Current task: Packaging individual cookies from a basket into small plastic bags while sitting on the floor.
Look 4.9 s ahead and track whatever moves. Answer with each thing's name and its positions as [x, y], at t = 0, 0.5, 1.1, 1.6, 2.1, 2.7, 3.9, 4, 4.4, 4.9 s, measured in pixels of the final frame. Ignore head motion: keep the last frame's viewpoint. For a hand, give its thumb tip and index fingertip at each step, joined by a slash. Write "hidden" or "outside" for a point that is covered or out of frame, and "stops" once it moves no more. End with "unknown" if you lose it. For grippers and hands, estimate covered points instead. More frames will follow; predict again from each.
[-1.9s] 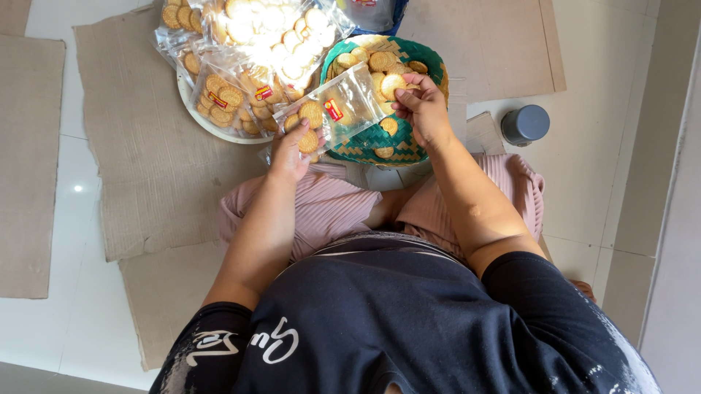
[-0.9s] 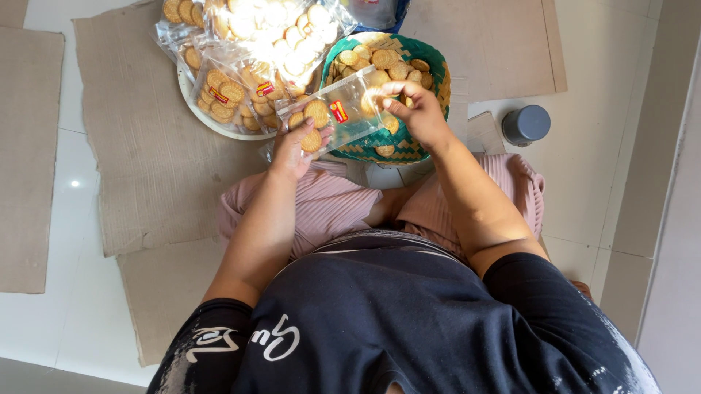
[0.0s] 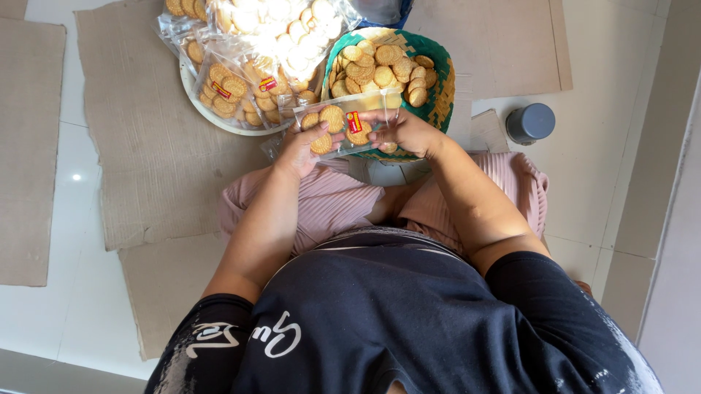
clear plastic bag with red label: [348, 123] [349, 122] [348, 121] [348, 123] [348, 127] [349, 126] [345, 119] [344, 116] [337, 106] [334, 106]
round golden cookie: [359, 132] [360, 127] [352, 130] [342, 134] [339, 140] [340, 140] [336, 134] [335, 132] [326, 126] [324, 126]
left hand: [329, 123]/[325, 108] [329, 122]/[327, 105] [329, 123]/[327, 107] [330, 122]/[327, 106] [334, 127]/[330, 107] [336, 130]/[329, 111] [334, 126]/[324, 109] [331, 124]/[321, 107] [317, 118]/[309, 105] [315, 116]/[307, 107]
right hand: [368, 140]/[359, 118] [364, 138]/[358, 104] [362, 137]/[358, 109] [366, 136]/[360, 121] [375, 150]/[359, 132] [376, 148]/[355, 120] [379, 131]/[374, 125] [378, 130]/[382, 124] [397, 92]/[392, 86] [400, 123]/[394, 112]

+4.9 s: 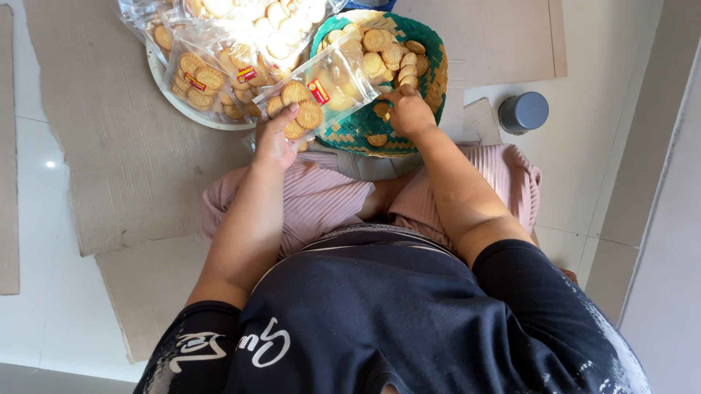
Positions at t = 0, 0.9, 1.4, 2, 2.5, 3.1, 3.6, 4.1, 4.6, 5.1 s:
clear plastic bag with red label: [319, 93] [320, 97] [322, 100] [329, 107] [333, 120] [336, 122] [339, 121] [339, 119] stops
round golden cookie: [309, 115] [311, 119] [313, 121] [318, 125] [321, 133] [323, 134] [327, 135] [329, 133] stops
round golden cookie: hidden hidden [392, 70] [366, 104] [371, 127] [347, 124] [339, 114] [337, 113] stops
left hand: [298, 104]/[290, 94] [303, 103]/[296, 96] [304, 111]/[292, 95] [315, 114]/[303, 95] [318, 123]/[310, 102] [322, 125]/[315, 102] stops
right hand: [389, 109]/[383, 97] [386, 114]/[391, 115] [398, 71]/[397, 52] [374, 94]/[377, 84] [385, 125]/[374, 104] [372, 140]/[355, 126] [364, 134]/[352, 113] [362, 128]/[351, 103] [358, 119]/[358, 105] [356, 115]/[355, 101]

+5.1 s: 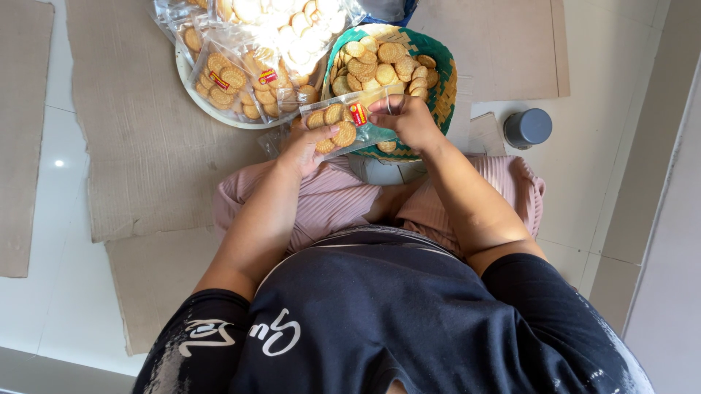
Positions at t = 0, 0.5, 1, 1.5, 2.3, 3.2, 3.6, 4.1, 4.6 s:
clear plastic bag with red label: [353, 119] [342, 103] [338, 103] [338, 102] [338, 106] [345, 117] stops
round golden cookie: [343, 134] [333, 123] [328, 123] [328, 124] [329, 125] [334, 133] stops
round golden cookie: [350, 113] [335, 100] [329, 101] [330, 100] [333, 102] [342, 111] stops
round golden cookie: hidden hidden hidden hidden [405, 74] [365, 127] [362, 125] [360, 123] [352, 125]
left hand: [340, 128]/[331, 111] [326, 120]/[315, 108] [324, 116]/[313, 106] [324, 117]/[314, 105] [324, 123]/[311, 105] [334, 126]/[323, 110] [332, 125]/[322, 106] [337, 127]/[325, 107] [338, 127]/[326, 107]
right hand: [369, 121]/[368, 108] [428, 67]/[428, 61] [398, 130]/[397, 109] [414, 125]/[413, 103] [407, 82]/[421, 72] [366, 128]/[360, 109] [366, 118]/[369, 117] [367, 117]/[369, 108] [368, 119]/[365, 110]

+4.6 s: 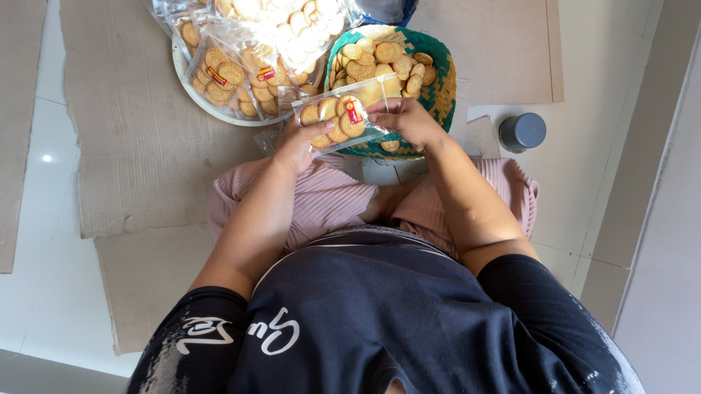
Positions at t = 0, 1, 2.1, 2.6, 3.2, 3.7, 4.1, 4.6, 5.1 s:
clear plastic bag with red label: [348, 114] [347, 115] [346, 113] [336, 103] [322, 90] [327, 95] [332, 102] [339, 112] [347, 119]
round golden cookie: [336, 130] [335, 131] [333, 131] [324, 123] [313, 114] [318, 118] [323, 122] [327, 131] [332, 135]
round golden cookie: [345, 106] [341, 106] [338, 106] [327, 97] [310, 87] [315, 91] [322, 96] [333, 105] [339, 109]
round golden cookie: [352, 124] [350, 125] [347, 124] [337, 114] [324, 101] [329, 107] [336, 112] [341, 123] [346, 128]
round golden cookie: hidden hidden hidden hidden hidden hidden [397, 88] [414, 95] [395, 102]
left hand: [338, 125]/[326, 105] [333, 125]/[325, 113] [333, 120]/[325, 104] [322, 114]/[313, 102] [305, 105]/[300, 102] [311, 107]/[306, 103] [318, 110]/[312, 105] [324, 119]/[318, 109] [327, 126]/[320, 113]
right hand: [368, 118]/[365, 109] [371, 126]/[365, 102] [368, 125]/[362, 104] [380, 104]/[376, 90] [380, 129]/[381, 117] [364, 122]/[366, 117] [398, 91]/[400, 88] [419, 93]/[425, 86] [400, 98]/[409, 92]

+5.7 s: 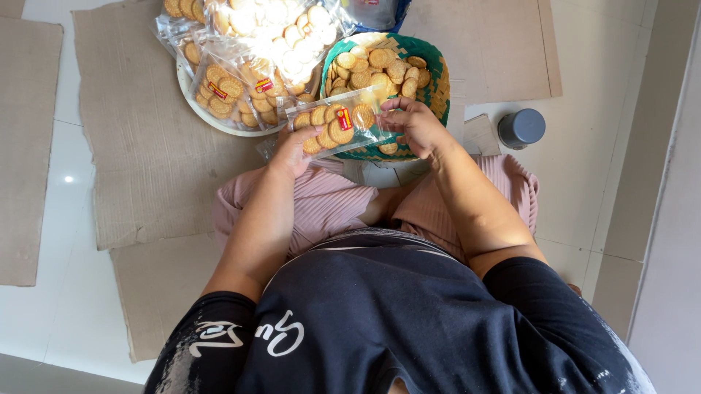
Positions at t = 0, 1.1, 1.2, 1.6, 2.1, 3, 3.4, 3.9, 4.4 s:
clear plastic bag with red label: [341, 121] [345, 123] [347, 124] [366, 145] [375, 136] [362, 132] [359, 129] [354, 124] [352, 128]
round golden cookie: [326, 138] [332, 139] [334, 141] [361, 165] [379, 159] [368, 156] [367, 151] [362, 148] [359, 151]
round golden cookie: [333, 113] [337, 113] [340, 116] [359, 141] hidden hidden hidden hidden hidden
round golden cookie: [341, 130] [345, 130] [347, 133] [370, 155] [382, 146] [370, 143] [367, 138] [362, 135] [359, 138]
round golden cookie: [363, 116] [368, 108] [365, 115] [379, 132] [377, 123] [360, 114] [353, 117] stops
left hand: [324, 129]/[316, 117] [329, 132]/[321, 113] [332, 133]/[325, 114] [341, 143]/[352, 140] [379, 153]/[378, 141] [364, 149]/[362, 123] [362, 143]/[362, 116] [352, 128]/[355, 115] [351, 134]/[352, 118]
right hand: [380, 115]/[384, 109] [388, 115]/[374, 102] [386, 127]/[372, 110] [397, 138]/[384, 120] [394, 125]/[371, 105] [372, 117]/[354, 103] [371, 100]/[349, 101] [363, 99]/[345, 94] [379, 92]/[347, 99]

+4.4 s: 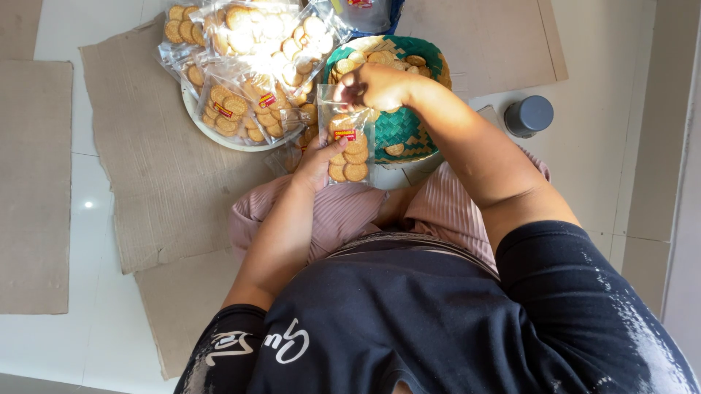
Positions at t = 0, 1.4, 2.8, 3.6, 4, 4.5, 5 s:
clear plastic bag with red label: [346, 135] [337, 125] [360, 144] [361, 146] [359, 144] stops
round golden cookie: [356, 156] [349, 142] [362, 167] stops
round golden cookie: [355, 143] [346, 131] [365, 155] [365, 158] [365, 154] stops
round golden cookie: [341, 125] [330, 115] [357, 137] [353, 142] [352, 138] stops
round golden cookie: hidden hidden [373, 108] [372, 130] [370, 127] [371, 131] [367, 135]
left hand: [346, 141]/[346, 125] [339, 128]/[335, 120] [357, 153]/[361, 136] [366, 163]/[365, 136] [364, 160]/[359, 135] [361, 156]/[361, 135] [358, 150]/[357, 132]
right hand: [369, 97]/[338, 107] [361, 95]/[368, 93] [378, 103]/[370, 94] [357, 119]/[363, 126] [358, 121]/[366, 122] [360, 127]/[374, 125] [357, 124]/[368, 122]

